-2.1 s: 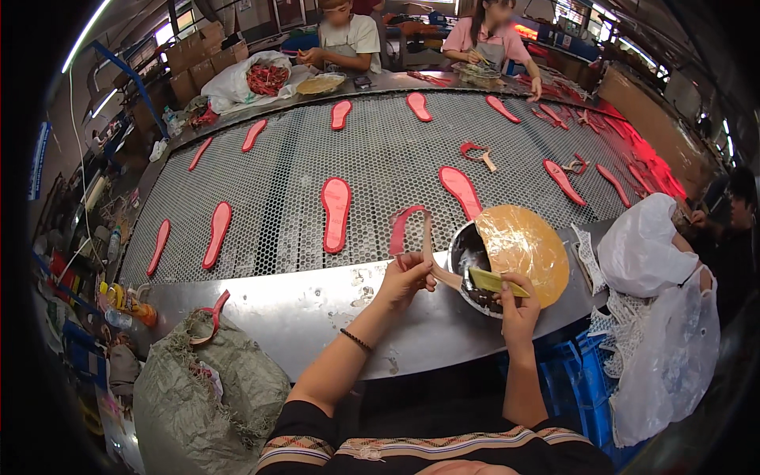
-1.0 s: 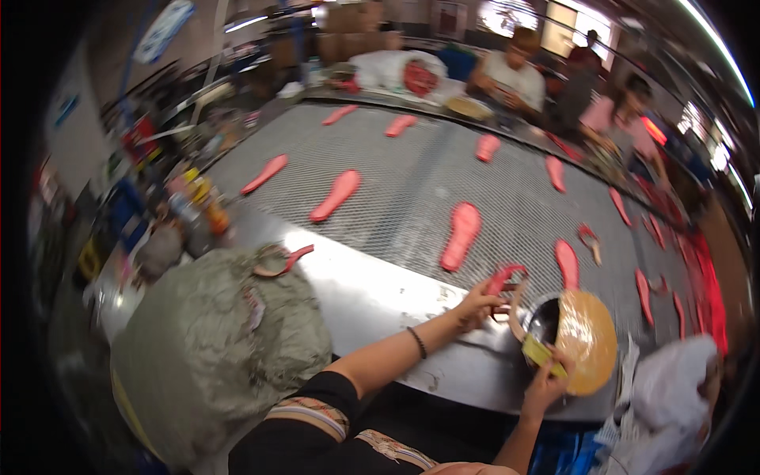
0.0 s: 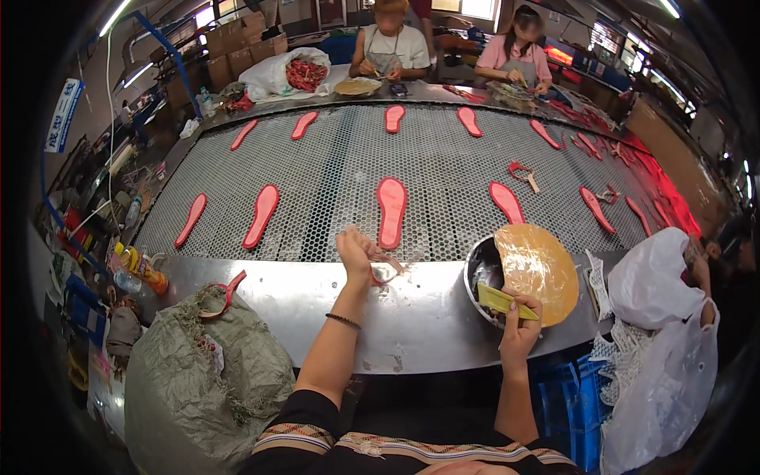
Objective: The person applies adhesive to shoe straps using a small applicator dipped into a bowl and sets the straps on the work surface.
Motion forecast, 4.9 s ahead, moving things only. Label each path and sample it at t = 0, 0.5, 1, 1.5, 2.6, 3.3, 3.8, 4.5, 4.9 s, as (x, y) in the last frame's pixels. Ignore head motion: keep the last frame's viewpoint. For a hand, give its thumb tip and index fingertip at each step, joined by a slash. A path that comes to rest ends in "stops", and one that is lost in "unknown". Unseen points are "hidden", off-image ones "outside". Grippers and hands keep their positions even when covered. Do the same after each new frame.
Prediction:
yellow-green glue applicator: (506, 303) (493, 303) (494, 298) (498, 301) (545, 295) (526, 297) (517, 300) (514, 302) (508, 303)
red and tan shoe strap: (384, 268) (408, 325) (423, 330) (421, 329) (513, 174) stops
left hand: (351, 226)/(357, 232) (448, 289)/(442, 290) (457, 299)/(454, 299) (458, 295)/(456, 296) (298, 349)/(273, 336) (224, 386)/(211, 386) (215, 389)/(210, 379) (370, 318)/(359, 303) (366, 318)/(357, 303)
right hand: (514, 303)/(514, 297) (499, 306)/(496, 298) (500, 299)/(500, 294) (505, 300)/(505, 294) (558, 291)/(558, 286) (536, 293)/(536, 288) (524, 295)/(523, 290) (524, 297)/(524, 291) (511, 299)/(514, 293)

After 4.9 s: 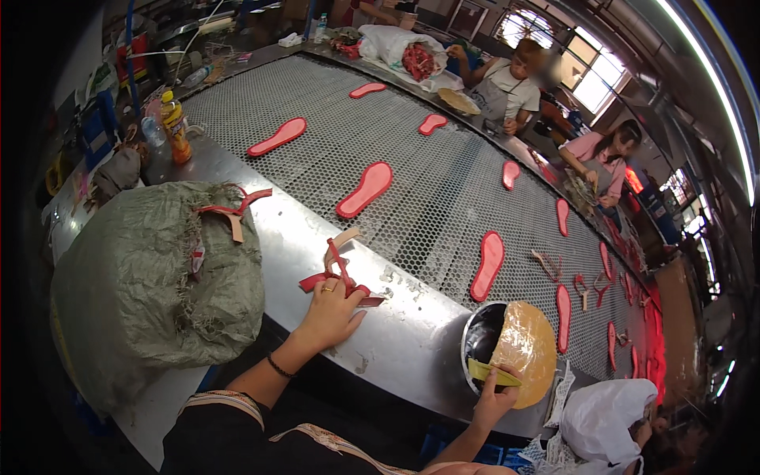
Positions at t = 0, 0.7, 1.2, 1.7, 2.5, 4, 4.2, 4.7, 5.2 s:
yellow-green glue applicator: (492, 373) (477, 368) (471, 370) (471, 375) (471, 375) hidden hidden hidden hidden
red and tan shoe strap: (338, 258) (338, 250) (350, 261) (360, 273) (380, 275) (441, 345) (439, 358) (444, 335) (454, 343)
red and tan shoe strap: (338, 286) (346, 281) (346, 285) (347, 294) (372, 314) stops
left hand: (363, 313)/(364, 295) (354, 306)/(356, 289) (347, 305)/(345, 289) (322, 269)/(324, 270) (339, 289)/(344, 279) (411, 321)/(408, 330) (404, 318)/(416, 335) (441, 326)/(439, 307) (451, 339)/(449, 321)
right hand: (497, 371)/(502, 368) (469, 369)/(477, 362) (466, 369)/(474, 363) (466, 375)/(474, 369) (468, 374)/(474, 369) (478, 361)/(484, 355) (475, 363)/(484, 356) (468, 361)/(475, 354) (468, 361)/(477, 355)

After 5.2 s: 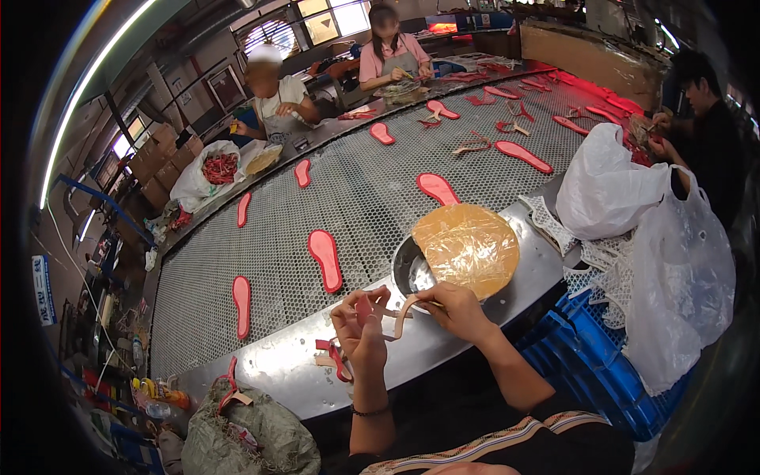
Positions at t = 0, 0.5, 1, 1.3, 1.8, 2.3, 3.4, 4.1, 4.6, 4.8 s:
yellow-green glue applicator: hidden (428, 315) (453, 288) (437, 291) (431, 288) (433, 290) (436, 294) (437, 293) (470, 301) (473, 308)
red and tan shoe strap: (387, 312) (404, 324) (388, 314) (391, 315) (389, 318) (390, 317) (395, 323) (397, 320) (354, 182) (366, 234)
left hand: (373, 316)/(354, 311) (394, 321)/(403, 325) (386, 312)/(395, 316) (395, 317)/(398, 319) (400, 317)/(401, 320) (402, 316)/(404, 319) (408, 320)/(405, 333) (411, 317)/(407, 332) (432, 192)/(417, 184) (439, 245)/(432, 225)
right hand: (424, 304)/(422, 295) (426, 315)/(418, 305) (446, 284)/(449, 275) (430, 291)/(432, 284) (425, 290)/(427, 285) (434, 283)/(437, 281) (438, 287)/(437, 283) (437, 287)/(436, 284) (469, 294)/(467, 293) (474, 300)/(471, 298)

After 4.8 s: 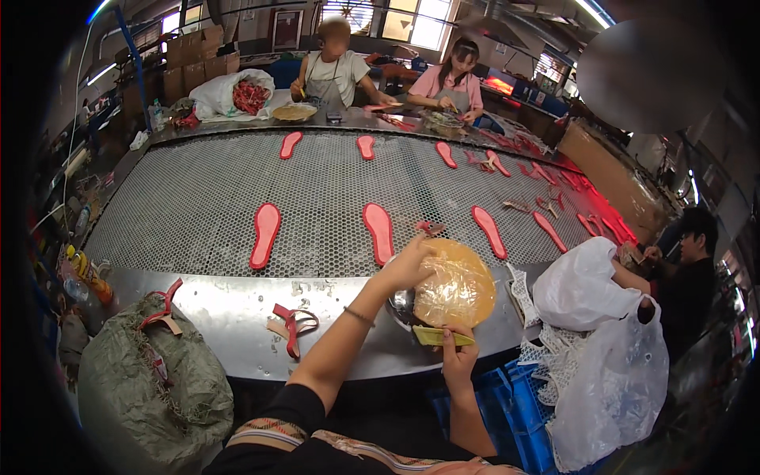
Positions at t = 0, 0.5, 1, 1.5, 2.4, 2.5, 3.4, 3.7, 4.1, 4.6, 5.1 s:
yellow-green glue applicator: (443, 337) (440, 316) (423, 316) (438, 315) (416, 316) (422, 317) (444, 309) (426, 308) (436, 306) (452, 321) (434, 312)
red and tan shoe strap: (292, 325) (290, 320) (319, 324) (356, 320) (363, 328) (361, 327) (375, 319) (372, 319) (371, 317) (401, 225) (416, 213)
left hand: (433, 271)/(434, 251) (292, 338)/(280, 323) (311, 339)/(306, 335) (346, 328)/(354, 337) (353, 334)/(362, 347) (351, 334)/(360, 347) (362, 312)/(367, 306) (359, 313)/(365, 307) (357, 308)/(363, 302) (392, 261)/(390, 230) (186, 344)/(158, 329)
right hand: (447, 330)/(444, 328) (444, 312)/(441, 310) (424, 310)/(423, 307) (446, 308)/(446, 302) (422, 312)/(421, 308) (425, 312)/(425, 309) (451, 305)/(453, 302) (429, 303)/(431, 299) (435, 303)/(436, 299) (456, 315)/(459, 313) (439, 306)/(441, 305)

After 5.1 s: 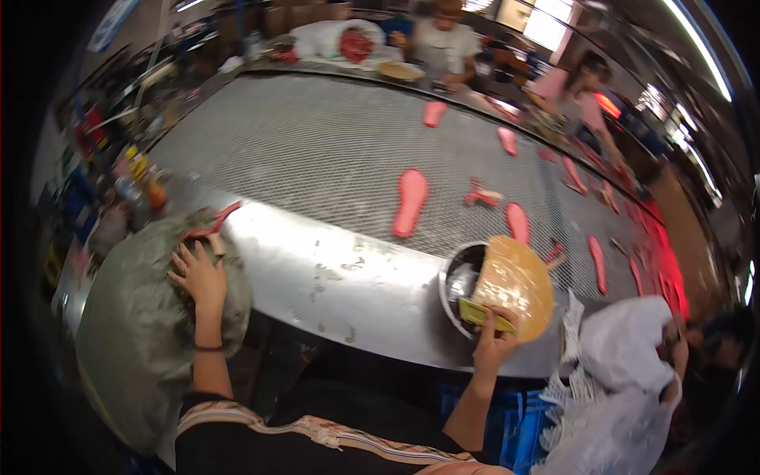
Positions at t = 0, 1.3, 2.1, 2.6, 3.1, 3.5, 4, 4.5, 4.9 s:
yellow-green glue applicator: (486, 316) (490, 319) (474, 313) (474, 315) (488, 319) (471, 307) (494, 311) (483, 315) (483, 316)
red and tan shoe strap: hidden (398, 301) (417, 315) (415, 314) (407, 303) (458, 279) (454, 325) (449, 321) (446, 321)
left hand: (225, 266)/(200, 243) (386, 311)/(387, 308) (413, 304)/(413, 309) (410, 304)/(409, 309) (396, 299)/(395, 300) (425, 303)/(424, 297) (423, 321)/(426, 321) (424, 318)/(430, 314) (421, 321)/(432, 315)
right hand: (493, 312)/(495, 311) (497, 318)/(498, 313) (488, 311)/(490, 304) (485, 312)/(486, 308) (492, 312)/(493, 309) (470, 306)/(471, 301) (503, 306)/(506, 301) (492, 311)/(495, 307) (487, 312)/(489, 309)

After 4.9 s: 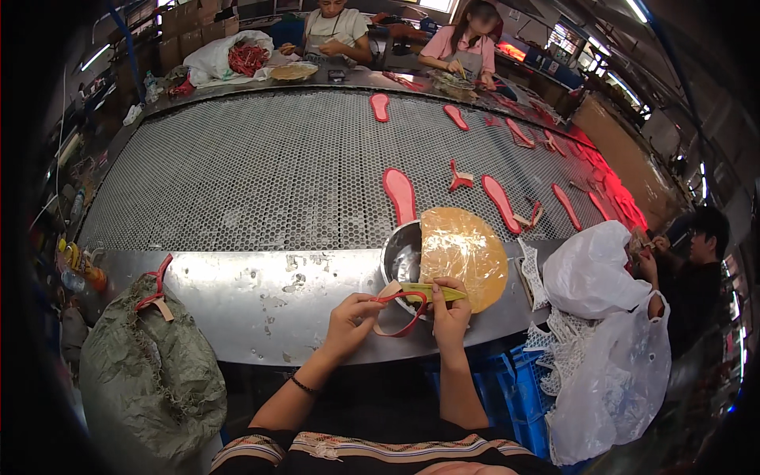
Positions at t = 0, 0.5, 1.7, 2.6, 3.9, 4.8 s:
yellow-green glue applicator: (432, 292) (436, 286) (450, 285) (448, 297) (437, 258) (417, 261)
red and tan shoe strap: (400, 306) (397, 308) (366, 288) (375, 139) stops
left hand: (374, 317)/(383, 307) (371, 316)/(382, 307) (344, 315)/(352, 307) (381, 237)/(382, 223) (377, 237)/(388, 235) (384, 243)/(392, 233)
right hand: (435, 287)/(436, 283) (446, 282)/(448, 275) (453, 280)/(455, 276) (454, 291)/(456, 286) (451, 252)/(465, 238) (425, 246)/(431, 226)

